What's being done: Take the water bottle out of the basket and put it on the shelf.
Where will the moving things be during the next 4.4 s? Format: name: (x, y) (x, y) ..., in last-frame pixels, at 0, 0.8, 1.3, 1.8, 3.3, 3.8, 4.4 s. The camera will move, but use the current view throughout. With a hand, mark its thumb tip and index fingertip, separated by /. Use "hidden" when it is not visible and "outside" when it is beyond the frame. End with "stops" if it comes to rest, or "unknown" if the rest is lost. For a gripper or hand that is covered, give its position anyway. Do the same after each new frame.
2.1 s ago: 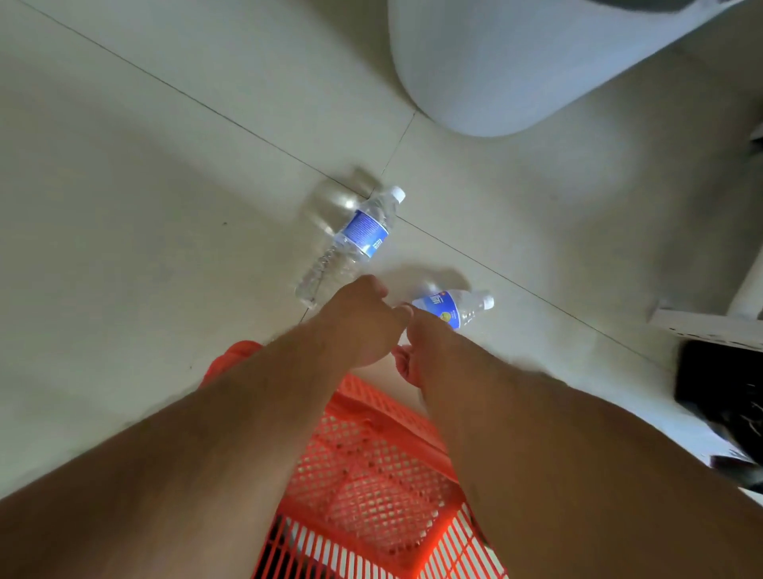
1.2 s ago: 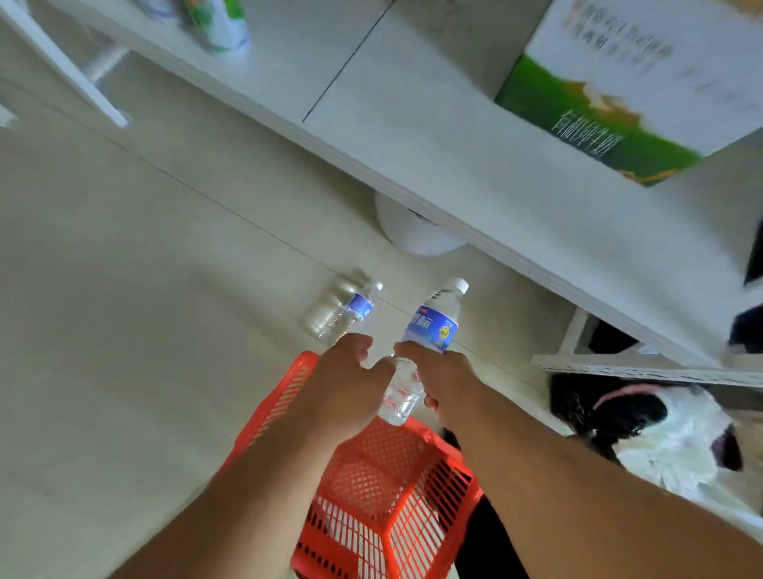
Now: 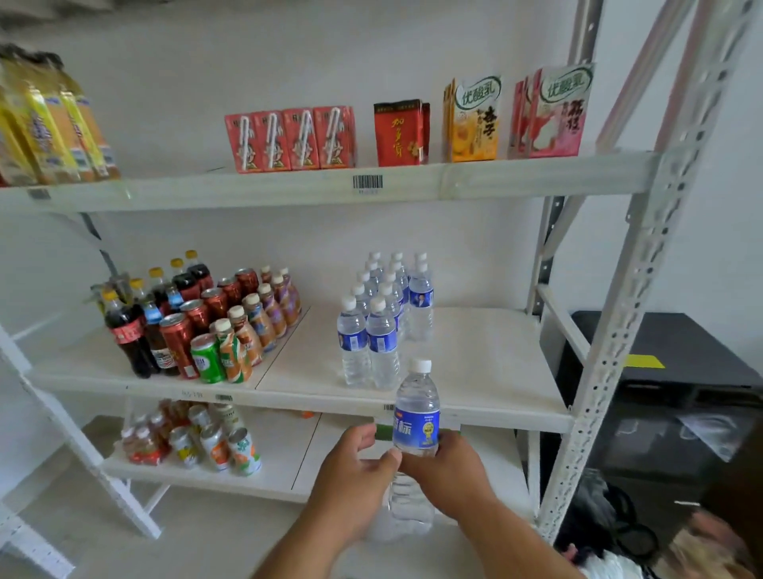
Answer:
clear water bottle with blue label and yellow emblem: (415, 445) (444, 334) (435, 319) (431, 330) (417, 315) stops
left hand: (396, 440)/(377, 415) (439, 343)/(422, 334) (434, 328)/(416, 323) (436, 332)/(420, 328) (430, 338)/(417, 331) (403, 380)/(390, 370) (312, 499)/(299, 482)
right hand: (395, 456)/(408, 462) (427, 347)/(441, 342) (420, 334)/(430, 329) (419, 346)/(431, 335) (414, 336)/(423, 332) (421, 362)/(435, 355) (384, 511)/(400, 495)

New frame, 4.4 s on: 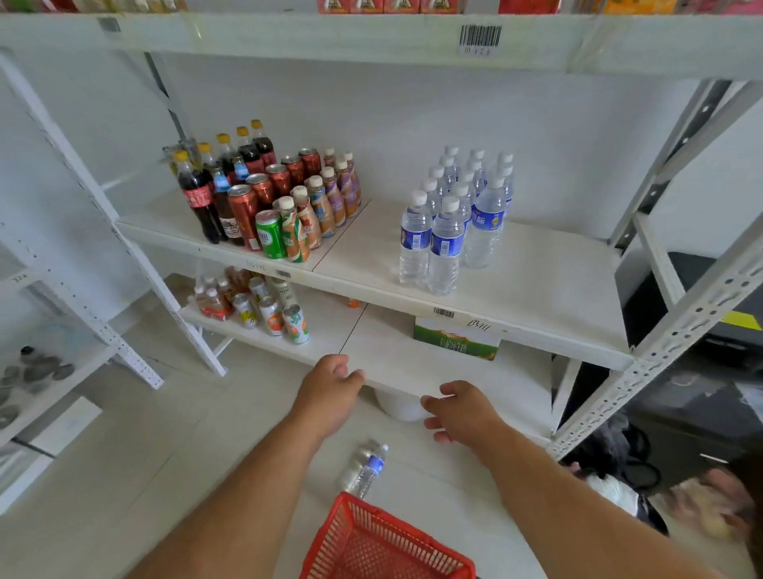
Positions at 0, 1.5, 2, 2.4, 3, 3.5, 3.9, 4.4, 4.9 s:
clear water bottle with blue label: (370, 472) (370, 472) (370, 472) (370, 472) (372, 472) (365, 437) (360, 404) (416, 340) (460, 314)
left hand: (363, 374)/(351, 357) (308, 432)/(302, 430) (343, 464)/(336, 463) (356, 464)/(348, 463) (351, 471)/(343, 469) (345, 433)/(336, 433) (321, 399)/(312, 393) (379, 356)/(366, 339) (441, 318)/(426, 303)
right hand: (425, 398)/(440, 388) (358, 445)/(367, 455) (366, 477)/(371, 480) (361, 470)/(367, 481) (357, 467)/(365, 477) (351, 434)/(360, 445) (344, 399)/(349, 419) (401, 351)/(402, 355) (440, 318)/(454, 313)

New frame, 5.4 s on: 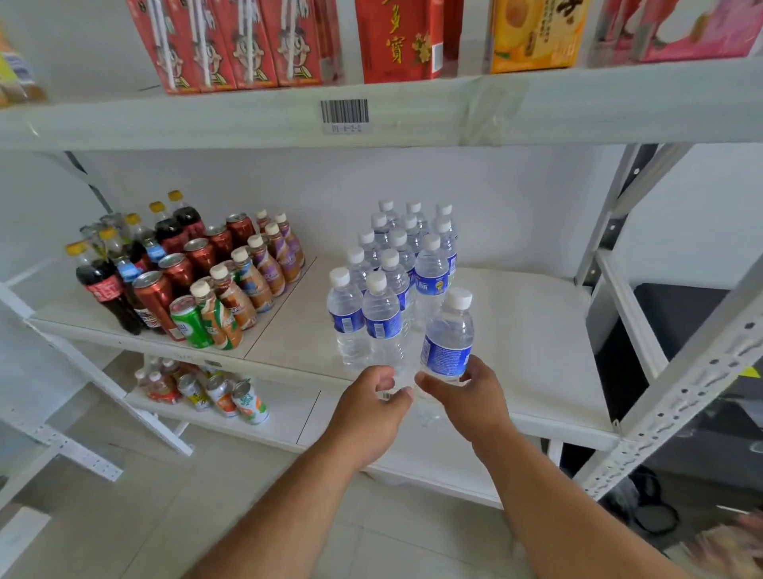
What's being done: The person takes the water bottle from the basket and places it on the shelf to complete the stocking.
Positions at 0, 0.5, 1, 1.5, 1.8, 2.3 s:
clear water bottle with blue label: (446, 359) (441, 322) (432, 328) (428, 321) (423, 312) (424, 307)
left hand: (410, 385)/(396, 364) (434, 356)/(418, 343) (432, 359)/(413, 346) (431, 353)/(414, 342) (427, 349)/(409, 337) (422, 343)/(405, 329)
right hand: (418, 375)/(438, 365) (423, 341)/(443, 325) (424, 348)/(444, 327) (417, 341)/(437, 326) (413, 332)/(434, 319) (411, 328)/(431, 316)

